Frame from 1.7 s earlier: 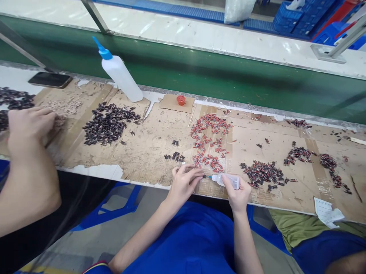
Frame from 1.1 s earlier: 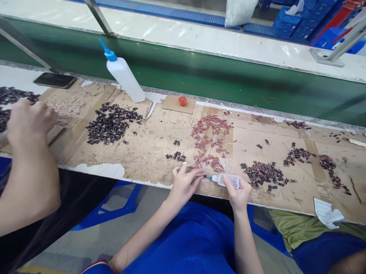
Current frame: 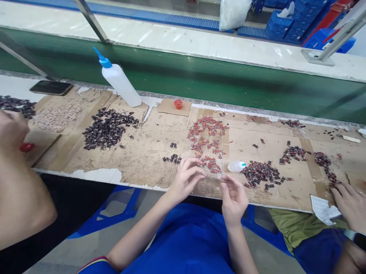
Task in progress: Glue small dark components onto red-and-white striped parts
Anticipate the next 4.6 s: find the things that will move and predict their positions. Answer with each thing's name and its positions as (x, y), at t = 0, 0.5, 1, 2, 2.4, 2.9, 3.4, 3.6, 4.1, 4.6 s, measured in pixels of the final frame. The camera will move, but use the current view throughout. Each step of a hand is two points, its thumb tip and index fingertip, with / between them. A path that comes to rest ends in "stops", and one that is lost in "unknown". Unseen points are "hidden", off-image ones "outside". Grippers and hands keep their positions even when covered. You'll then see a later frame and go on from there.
small glue bottle with teal tip: (236, 167) (236, 167) (236, 167) (236, 167) (236, 167) (236, 167) (236, 167) (236, 167) (236, 167) (232, 174)
small dark component: (202, 177) (202, 177) (205, 180) (207, 179) (208, 179) (207, 182) (211, 181) (223, 180) hidden hidden
red-and-white striped part: (219, 178) (213, 174) (207, 180) (209, 179) (210, 179) (209, 181) (213, 181) (225, 180) hidden hidden
left hand: (202, 174)/(205, 177) (201, 176)/(204, 174) (203, 179)/(205, 179) (206, 180)/(208, 179) (206, 181)/(209, 180) (206, 183)/(208, 182) (209, 183)/(210, 176) (203, 179)/(205, 172) (180, 161)/(184, 163) (202, 176)/(205, 176)
right hand: (221, 183)/(226, 177) (215, 178)/(211, 175) (209, 181)/(207, 179) (210, 181)/(207, 179) (211, 183)/(207, 180) (209, 184)/(207, 181) (212, 183)/(210, 181) (226, 182)/(225, 181) (239, 171)/(251, 162) (223, 179)/(228, 171)

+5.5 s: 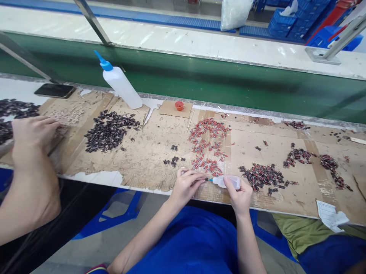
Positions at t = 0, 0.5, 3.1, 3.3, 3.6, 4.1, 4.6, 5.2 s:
small glue bottle with teal tip: (227, 182) (227, 182) hidden (238, 172) stops
small dark component: (206, 179) (207, 179) hidden (210, 172) (210, 173) (209, 177) stops
red-and-white striped part: hidden hidden hidden (218, 172) (213, 173) (211, 176) stops
left hand: (204, 180)/(206, 179) (205, 179)/(205, 179) (216, 171)/(215, 171) (207, 172)/(214, 169) (206, 174)/(211, 172) (205, 178)/(212, 178) (207, 180)/(212, 177) (210, 181)/(209, 177)

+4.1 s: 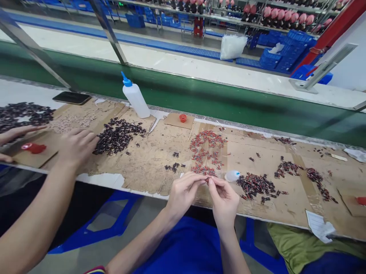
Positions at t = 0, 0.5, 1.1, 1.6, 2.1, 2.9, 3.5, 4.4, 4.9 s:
small glue bottle with teal tip: (232, 176) (232, 176) (232, 176) (232, 176) (233, 180) (228, 182) (226, 182) (238, 178) (234, 168)
left hand: (204, 180)/(209, 181) (205, 183)/(210, 180) (208, 185)/(207, 182) (177, 163)/(181, 161) (191, 173)/(195, 175) (203, 184)/(205, 179) (203, 184)/(206, 182) (204, 184)/(207, 181) (197, 166)/(200, 168)
right hand: (209, 181)/(208, 181) (210, 184)/(209, 182) (209, 182)/(208, 179) (259, 180)/(259, 178) (225, 179)/(232, 177) (228, 179)/(225, 184) (227, 179)/(225, 185) (230, 180)/(242, 184) (229, 170)/(242, 166)

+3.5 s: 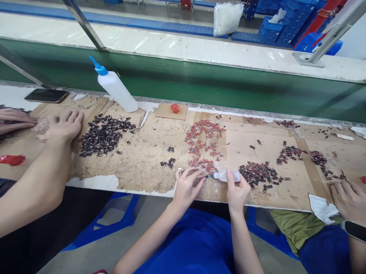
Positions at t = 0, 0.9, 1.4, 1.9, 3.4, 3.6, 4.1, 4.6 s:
small glue bottle with teal tip: (226, 176) (239, 170) (234, 158) (231, 162) stops
small dark component: (207, 176) (207, 176) (210, 173) hidden (210, 179) (211, 178) (211, 179) (234, 173)
red-and-white striped part: hidden hidden hidden (216, 173) (212, 178) (212, 177) (212, 179) (236, 173)
left hand: (203, 177)/(205, 174) (203, 177)/(207, 174) (195, 159)/(199, 161) (215, 173)/(218, 173) (209, 179)/(213, 177) (210, 179)/(213, 178) (208, 181)/(211, 179) (200, 174)/(204, 166)
right hand: (228, 170)/(226, 176) (231, 172)/(243, 174) (229, 161)/(243, 154) (213, 178)/(215, 177) (213, 180)/(211, 178) (213, 180)/(211, 179) (213, 182)/(210, 177) (237, 176)/(235, 172)

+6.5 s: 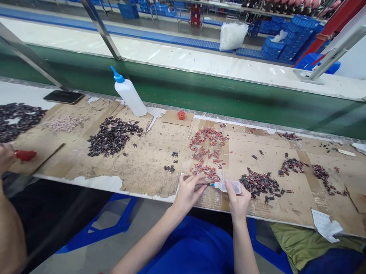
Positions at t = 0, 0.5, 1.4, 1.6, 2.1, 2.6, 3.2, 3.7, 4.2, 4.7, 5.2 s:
small glue bottle with teal tip: (228, 186) (228, 187) (237, 170) (231, 169) stops
left hand: (205, 184)/(207, 178) (205, 184)/(207, 179) (191, 170)/(192, 172) (190, 173)/(190, 175) unknown
right hand: (225, 180)/(224, 185) (225, 181)/(223, 184) (228, 169)/(236, 166) (225, 172)/(231, 168) (215, 186)/(224, 180) (216, 188)/(210, 186) (217, 187)/(214, 185) (213, 190)/(212, 189) (214, 191)/(211, 191) (214, 193)/(212, 190) (242, 184)/(242, 180)

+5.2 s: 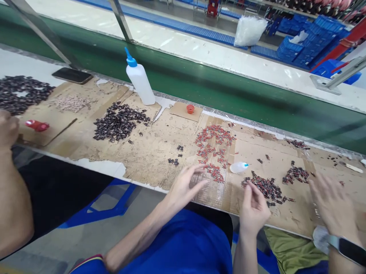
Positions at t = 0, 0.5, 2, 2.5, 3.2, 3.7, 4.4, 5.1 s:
small glue bottle with teal tip: (238, 167) (239, 167) (227, 186) (227, 186) (239, 175) (236, 171) stops
left hand: (203, 180)/(204, 168) (178, 154)/(181, 155) (204, 182)/(207, 179) (204, 182)/(207, 180) (203, 181)/(205, 177) (198, 171)/(200, 172) (207, 182)/(208, 188) (205, 181)/(208, 182)
right hand: (247, 187)/(246, 183) (232, 169)/(242, 165) (225, 180)/(222, 182) (225, 181)/(222, 184) (231, 176)/(245, 176) (228, 184)/(246, 180) (213, 186)/(208, 185) (217, 185)/(214, 183)

